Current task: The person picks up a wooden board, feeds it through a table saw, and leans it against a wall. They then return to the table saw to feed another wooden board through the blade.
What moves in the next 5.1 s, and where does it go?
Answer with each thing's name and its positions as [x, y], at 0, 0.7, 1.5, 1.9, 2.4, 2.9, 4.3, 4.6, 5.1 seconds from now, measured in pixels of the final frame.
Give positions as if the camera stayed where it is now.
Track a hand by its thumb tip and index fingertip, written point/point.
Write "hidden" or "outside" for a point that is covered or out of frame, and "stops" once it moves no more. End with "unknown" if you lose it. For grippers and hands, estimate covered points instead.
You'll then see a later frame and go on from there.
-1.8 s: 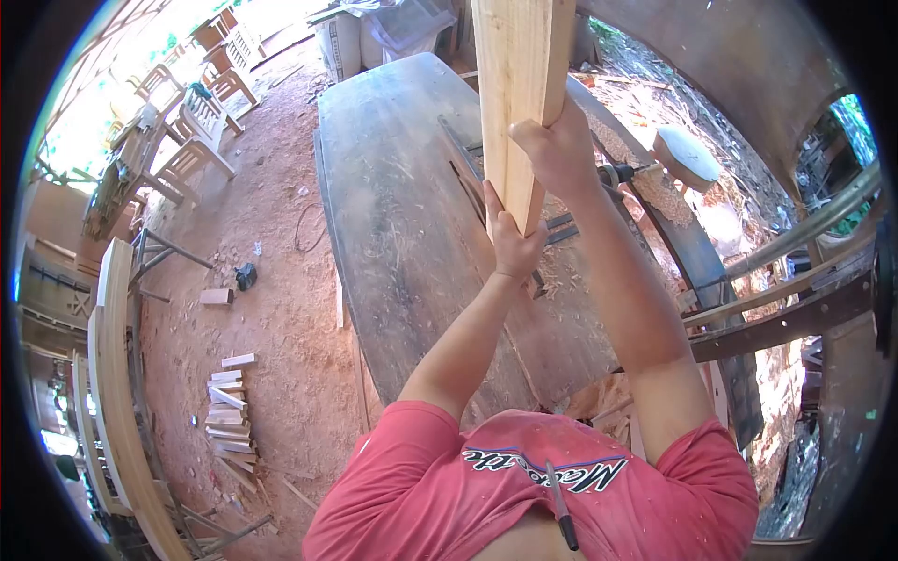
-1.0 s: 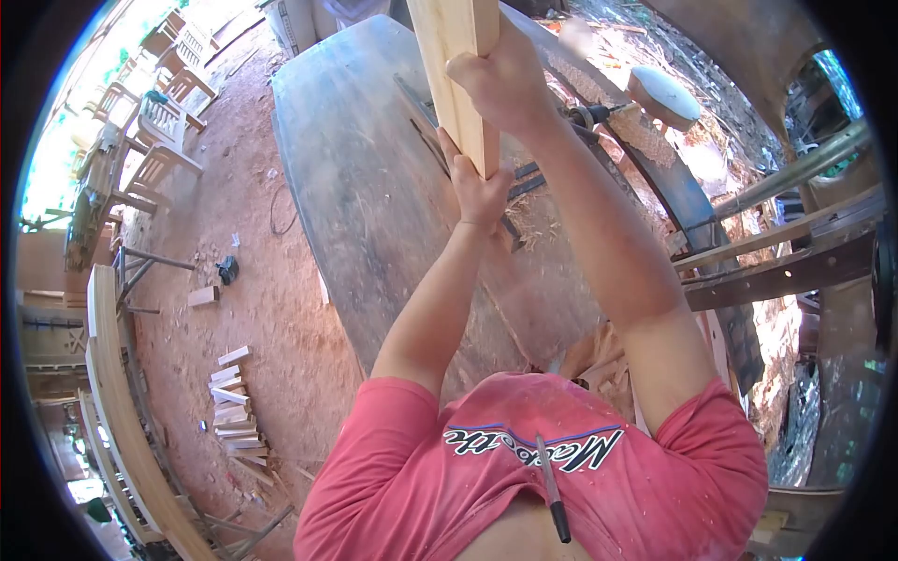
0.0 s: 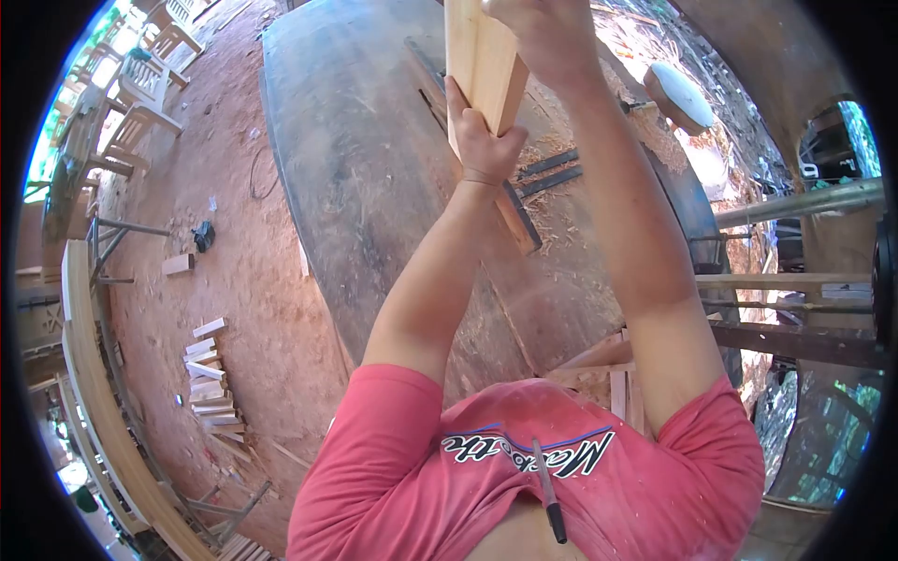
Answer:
long pale wooden board: [484, 42] [460, 27] outside outside [196, 105] [334, 300] [587, 84] [544, 68] [532, 58]
left hand: [515, 126]/[481, 102] [490, 90]/[461, 74] [440, 29]/[418, 24] [387, 38]/[380, 38] [404, 285]/[377, 252] [284, 350]/[251, 374] [574, 231]/[534, 165] [557, 190]/[518, 142] [544, 184]/[511, 145]
right hand: outside outside outside outside [218, 150]/[195, 88] [341, 325]/[312, 295] [643, 89]/[640, 32] [602, 45]/outside [543, 77]/[551, 30]

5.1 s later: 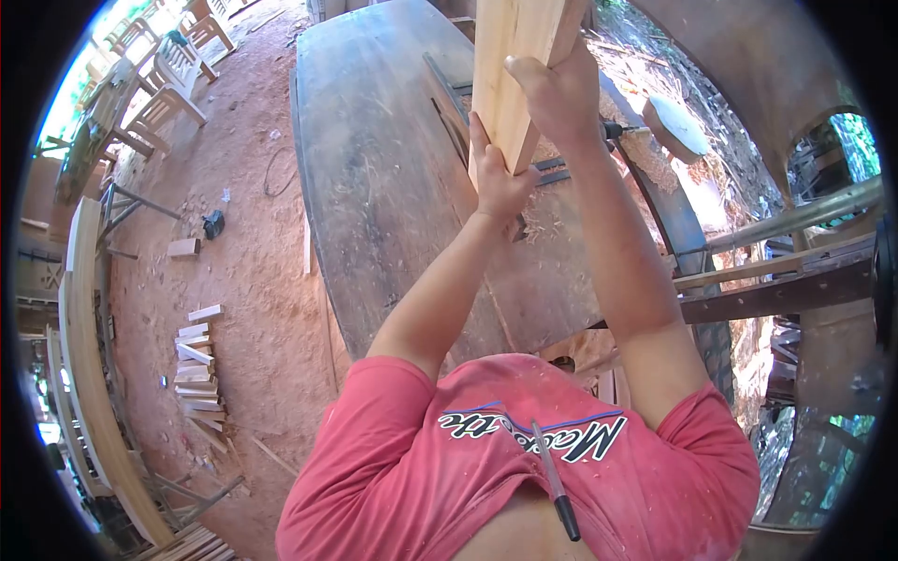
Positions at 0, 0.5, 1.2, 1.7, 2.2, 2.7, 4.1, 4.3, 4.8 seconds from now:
long pale wooden board: [516, 56] [512, 39] [502, 22] [477, 36] [466, 43] [447, 13] [333, 109] [336, 276] [290, 523]
left hand: [530, 168]/[503, 136] [526, 156]/[500, 127] [513, 137]/[485, 104] [500, 117]/[480, 96] [490, 98]/[467, 76] [474, 77]/[453, 62] [329, 295]/[324, 273] [336, 398]/[328, 370] [271, 542]/[264, 525]
right hand: [514, 57]/[523, 28] [512, 46]/[521, 21] [496, 30]/[504, 6] [495, 13]/outside outside outside [391, 128]/[346, 106] [303, 289]/[265, 265] [272, 502]/[265, 506]

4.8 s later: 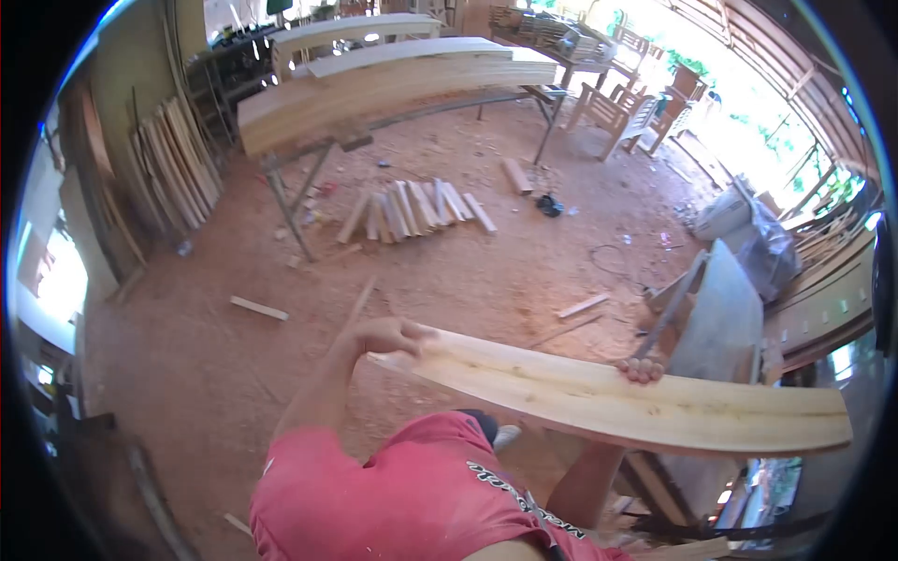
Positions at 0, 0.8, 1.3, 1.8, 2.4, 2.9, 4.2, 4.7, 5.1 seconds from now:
long pale wooden board: [617, 403] [349, 278] [277, 170] [277, 86] [332, 59] [379, 53] [460, 48] hidden hidden
left hand: [421, 353]/[429, 338] [204, 292]/[219, 303] [178, 314]/[193, 317] [169, 193]/[171, 197] [253, 99]/[251, 101] [308, 71]/[304, 75] [393, 207]/[393, 213] [566, 339]/[556, 338] [709, 540]/[708, 539]
right hand: [661, 385]/[653, 379] [382, 209]/[353, 210] [305, 155]/[288, 157] [294, 104]/[290, 109] [366, 198]/[377, 205] [331, 305]/[327, 311] [348, 398]/[345, 405] [338, 433]/[335, 428] [366, 502]/[364, 496]

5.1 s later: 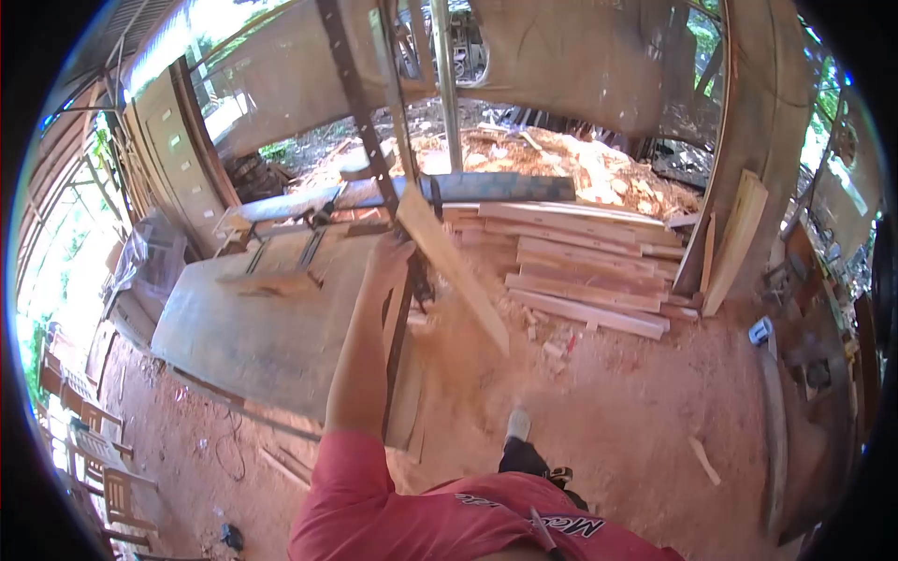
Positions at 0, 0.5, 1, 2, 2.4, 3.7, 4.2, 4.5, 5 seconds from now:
pale wooden board with knots: [452, 266] [455, 278] [476, 231] [332, 122] [240, 211] [235, 239] [239, 251] stops
left hand: [406, 244]/[405, 243] [439, 248]/[433, 252] [449, 178]/[441, 173] [314, 273]/[331, 268] [304, 249]/[288, 260] [276, 246]/[259, 251] [271, 250]/[253, 255] [268, 250]/[249, 256] [260, 251]/[236, 256]
right hand: [599, 511]/[596, 516] [649, 400]/[645, 405] [514, 324]/[493, 346] [296, 92]/[305, 77] [200, 147]/[194, 139] [219, 196]/[211, 193] [216, 199]/[206, 190] [213, 198]/[199, 187] [208, 201]/[195, 190]

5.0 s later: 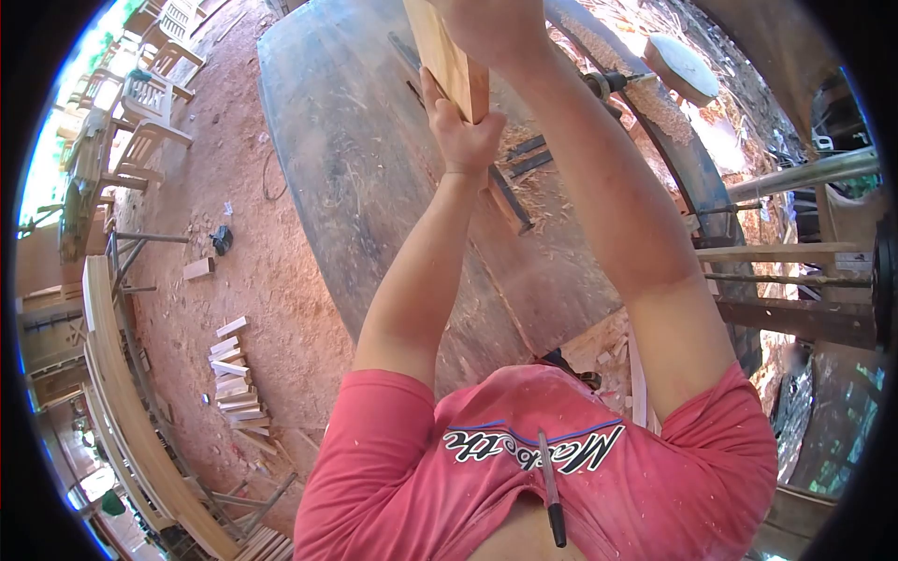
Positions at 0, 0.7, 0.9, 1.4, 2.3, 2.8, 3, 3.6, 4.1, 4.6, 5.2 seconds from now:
pale wooden board with knots: [446, 49] [427, 29] [421, 20] outside outside outside [224, 26] [210, 386] [603, 434] [716, 191] [514, 50]
left hand: [491, 109]/[442, 75] [477, 90]/[442, 71] [470, 82]/[437, 65] [456, 70]/[424, 52] [411, 24]/[387, 13] [350, 60]/[335, 45] [338, 152]/[325, 141] [258, 424]/[194, 407] [586, 416]/[450, 286] [640, 240]/[597, 191] [547, 208]/[510, 151]
right hand: outside outside outside outside outside outside [215, 62]/[201, 23] [476, 435]/[476, 400] unknown

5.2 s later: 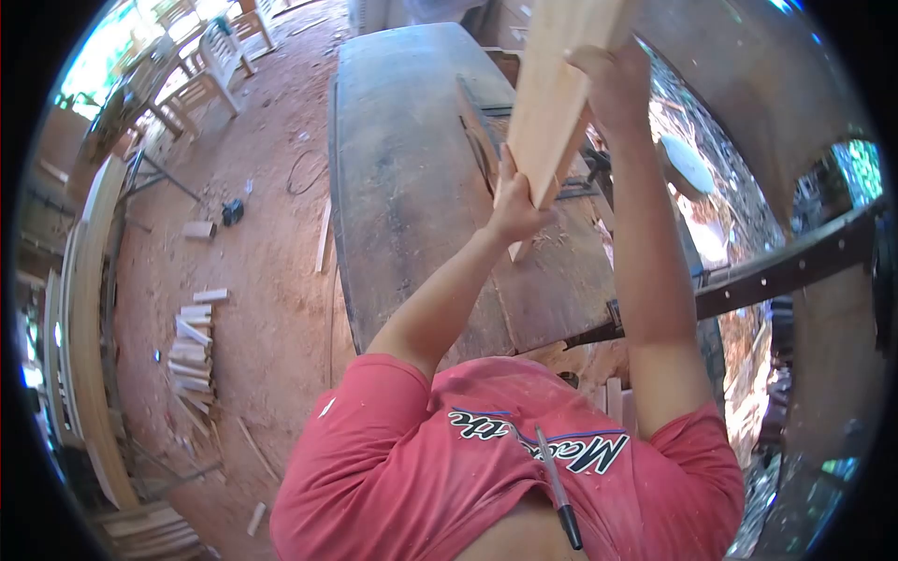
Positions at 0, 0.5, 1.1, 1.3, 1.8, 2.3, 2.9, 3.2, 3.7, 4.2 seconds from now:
pale wooden board with knots: [558, 84] [551, 80] [538, 77] [538, 75] [522, 81] [509, 80] [498, 68] [492, 52] [481, 23] [466, 3]
left hand: [553, 213]/[534, 167] [558, 190]/[531, 162] [546, 180]/[520, 146] [543, 173]/[516, 140] [534, 154]/[507, 120] [525, 138]/[502, 107] [515, 122]/[496, 100] [509, 113]/[489, 92] [497, 92]/[477, 74] [478, 67]/[463, 60]
right hand: [571, 54]/[573, 36] [557, 71]/[560, 55] [561, 66]/[561, 39] [564, 61]/[563, 33] [548, 44]/[545, 22] [535, 31]/[530, 7] [515, 19]/outside [503, 13]/outside [480, 1]/outside outside

